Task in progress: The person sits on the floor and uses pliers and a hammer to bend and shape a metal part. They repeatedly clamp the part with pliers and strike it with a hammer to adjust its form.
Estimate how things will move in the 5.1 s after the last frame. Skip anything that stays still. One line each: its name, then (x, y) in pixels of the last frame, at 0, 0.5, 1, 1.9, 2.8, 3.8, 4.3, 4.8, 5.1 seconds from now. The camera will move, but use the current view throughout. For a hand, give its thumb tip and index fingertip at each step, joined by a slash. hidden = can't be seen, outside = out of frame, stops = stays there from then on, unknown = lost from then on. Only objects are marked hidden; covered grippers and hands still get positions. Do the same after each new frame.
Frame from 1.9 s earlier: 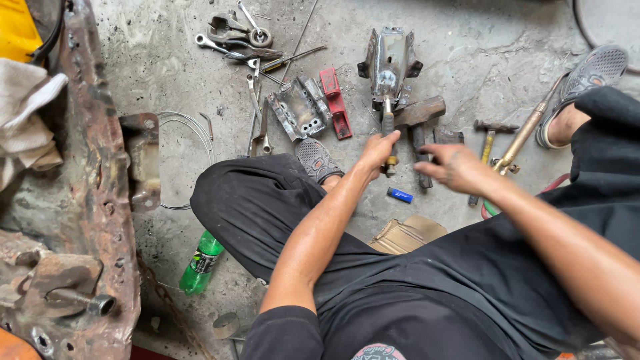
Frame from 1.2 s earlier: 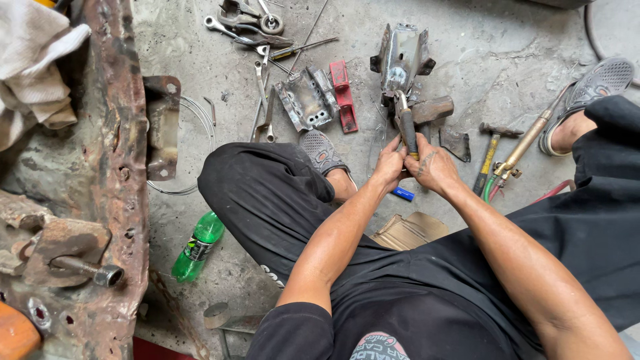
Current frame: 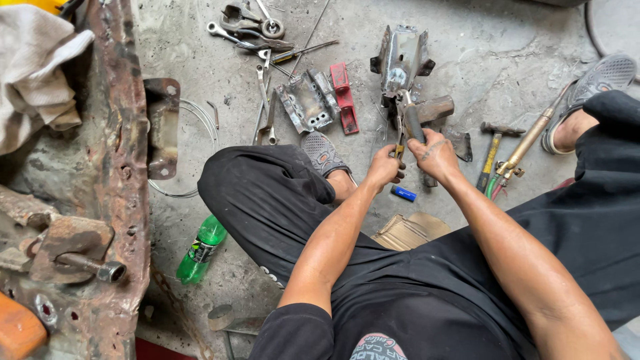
left hand: (400, 157)/(403, 143) (420, 131)/(399, 139) (415, 129)/(401, 140) (419, 132)/(418, 146) (413, 135)/(410, 145) (411, 138)/(402, 142) (417, 143)/(394, 145) (414, 145)/(400, 150) (412, 146)/(402, 153)
right hand: (411, 141)/(417, 142) (406, 153)/(419, 139) (400, 176)/(407, 184) (417, 158)/(408, 175) (413, 160)/(400, 178) (405, 167)/(396, 181) (399, 169)/(391, 183) (394, 172)/(394, 186) (390, 172)/(397, 188)

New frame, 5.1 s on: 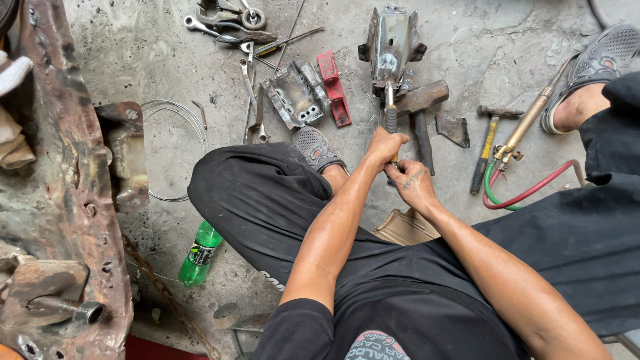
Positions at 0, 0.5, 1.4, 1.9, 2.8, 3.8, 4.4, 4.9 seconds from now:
locking pliers: (390, 114) (390, 114) (388, 115) (388, 114) (387, 116) (389, 117) (377, 116) (378, 117)
left hand: (407, 136)/(397, 143) (411, 130)/(391, 134) (407, 134)/(395, 141) (405, 137)/(394, 144) (405, 136)/(396, 143) (401, 141)/(389, 139) (373, 144)/(362, 133) (377, 145)/(363, 134)
right hand: (385, 164)/(393, 180) (387, 164)/(385, 178) (386, 165)/(385, 180) (385, 167)/(385, 180) (379, 166)/(388, 182) (391, 175)/(397, 169) (534, 124)/(545, 107) (486, 163)/(489, 151)

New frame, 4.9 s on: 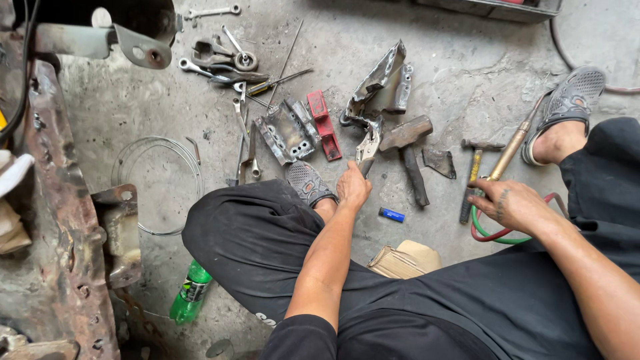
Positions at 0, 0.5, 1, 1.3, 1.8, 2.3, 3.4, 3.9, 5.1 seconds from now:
locking pliers: (367, 152) (368, 150) (355, 147) (342, 141) (330, 119) (332, 108) (343, 137) (350, 154) (357, 154)
large welded steel bracket: (380, 90) (389, 89) (393, 91) (398, 97) (398, 101) (396, 102) (402, 112) (400, 117) (395, 100)
yellow-handled hammer: (474, 170) (474, 170) (474, 170) (473, 168) (477, 160) (445, 115) (424, 79) (418, 81) (432, 38)
triangular perforated steel piece: hidden hidden hidden (388, 76) (388, 79) (395, 83) (399, 74) (397, 69) (389, 47)
left hand: (367, 179)/(353, 168) (371, 175)/(365, 170) (352, 171)/(347, 167) (334, 159)/(328, 156) (313, 134)/(310, 130) (313, 119)/(309, 113) (327, 153)/(324, 145) (333, 176)/(330, 164) (347, 176)/(339, 162)
right hand: (472, 200)/(474, 187) (408, 192)/(424, 180) (471, 171)/(484, 168) (460, 170)/(472, 171) (470, 151)/(470, 158) (456, 138)/(465, 127) (440, 92)/(457, 95) (437, 94)/(452, 95) (438, 71)/(442, 70)

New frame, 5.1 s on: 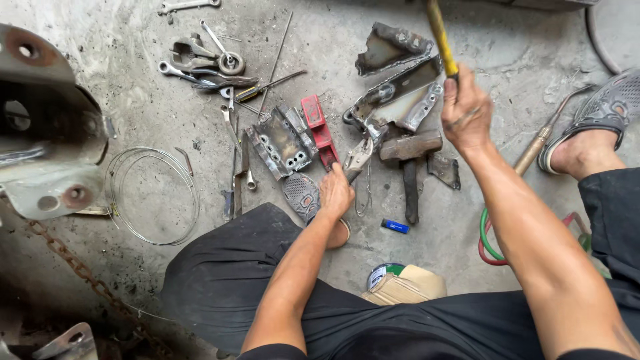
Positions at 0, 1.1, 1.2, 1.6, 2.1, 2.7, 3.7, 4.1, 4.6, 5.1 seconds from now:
locking pliers: (357, 161) (360, 156) (362, 155) (360, 156) (361, 152) (362, 150) (383, 198) (366, 207) (364, 208) (369, 182)
large welded steel bracket: (398, 101) (402, 98) (401, 96) (399, 100) (394, 107) (393, 107) (433, 141) (418, 155) (409, 157) (399, 129)
yellow-handled hammer: (441, 38) (439, 27) (433, 23) (424, 29) (448, 116) (439, 105) (617, 117) (608, 153) (553, 126) (456, 204)
triangular perforated steel piece: (391, 48) (399, 52) (398, 51) (395, 52) (402, 75) (402, 73) (341, 59) stops
left hand: (347, 184)/(338, 170) (353, 184)/(346, 168) (352, 181)/(345, 165) (351, 181)/(344, 166) (357, 174)/(347, 162) (355, 173)/(345, 161) (367, 217)/(356, 192) (356, 223)/(343, 202) (359, 226)/(348, 207) (364, 201)/(351, 187)
right hand: (447, 79)/(452, 75) (449, 34)/(455, 47) (444, 32)/(452, 39) (436, 36)/(442, 45) (461, 143)/(459, 140) (435, 109)/(430, 118) (633, 170)/(631, 146) (624, 190)/(618, 154) (589, 178)/(596, 156) (488, 227)/(488, 213)

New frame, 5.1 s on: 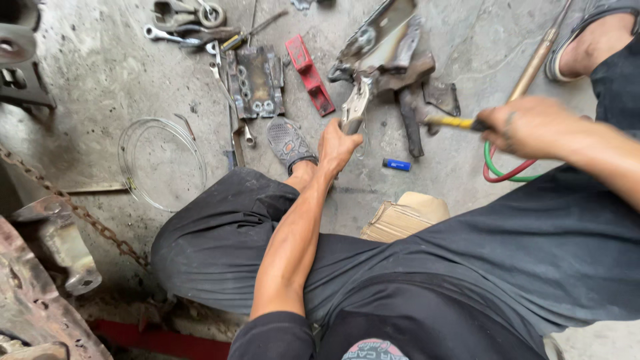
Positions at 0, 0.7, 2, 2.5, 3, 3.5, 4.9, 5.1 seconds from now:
locking pliers: (355, 107) (340, 108) (347, 155) (335, 150) (332, 227) stops
large welded steel bracket: (378, 42) (360, 44) (366, 85) (360, 80) (362, 105) (362, 105) (362, 105) (364, 112)
yellow-handled hammer: (452, 122) (420, 87) (462, 92) (450, 92) (445, 104) (450, 82) (399, 30) (401, 57)
dark-handled sledgehammer: (408, 75) (412, 58) (428, 18) stops
left hand: (358, 137)/(345, 126) (351, 131)/(336, 119) (345, 168)/(336, 155) (332, 147)/(321, 134) (402, 157)/(398, 149) (371, 166)/(369, 160) (400, 228)/(387, 214) (396, 223)/(381, 212)
right hand: (487, 139)/(486, 127) (448, 99)/(448, 88) (472, 100)/(480, 86) (466, 97)/(466, 89) (447, 99)/(453, 96) (462, 94)/(466, 81) (413, 47)/(415, 36) (423, 76)/(421, 71)

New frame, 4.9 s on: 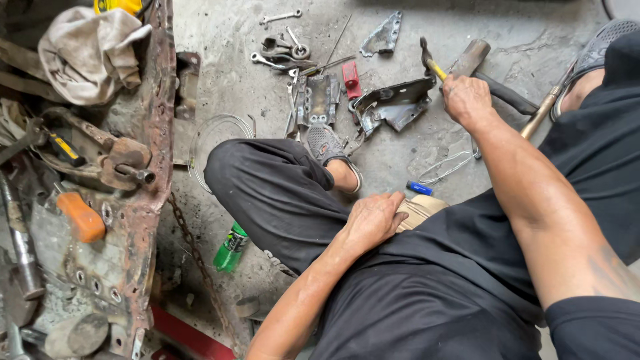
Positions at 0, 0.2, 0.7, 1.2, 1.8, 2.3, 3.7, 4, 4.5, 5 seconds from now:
large welded steel bracket: (394, 104) (397, 120) (401, 134) stops
yellow-handled hammer: (437, 70) (436, 93) (479, 103) (493, 112) (488, 110) (488, 110) (488, 106) (488, 108) stops
left hand: (408, 215)/(400, 201) (406, 215)/(395, 203) (446, 222)/(437, 208) (432, 202)/(426, 201) (439, 202)/(435, 205) (440, 203)/(435, 205) (442, 207)/(437, 209) stops
right hand: (446, 83)/(449, 78) (452, 109)/(451, 107) (499, 112)/(496, 116) (520, 117)/(520, 112) (512, 125)/(511, 114) (509, 125)/(511, 115) (508, 124)/(508, 108) (508, 125)/(509, 109) (506, 127)/(510, 111) (511, 124)/(512, 113)

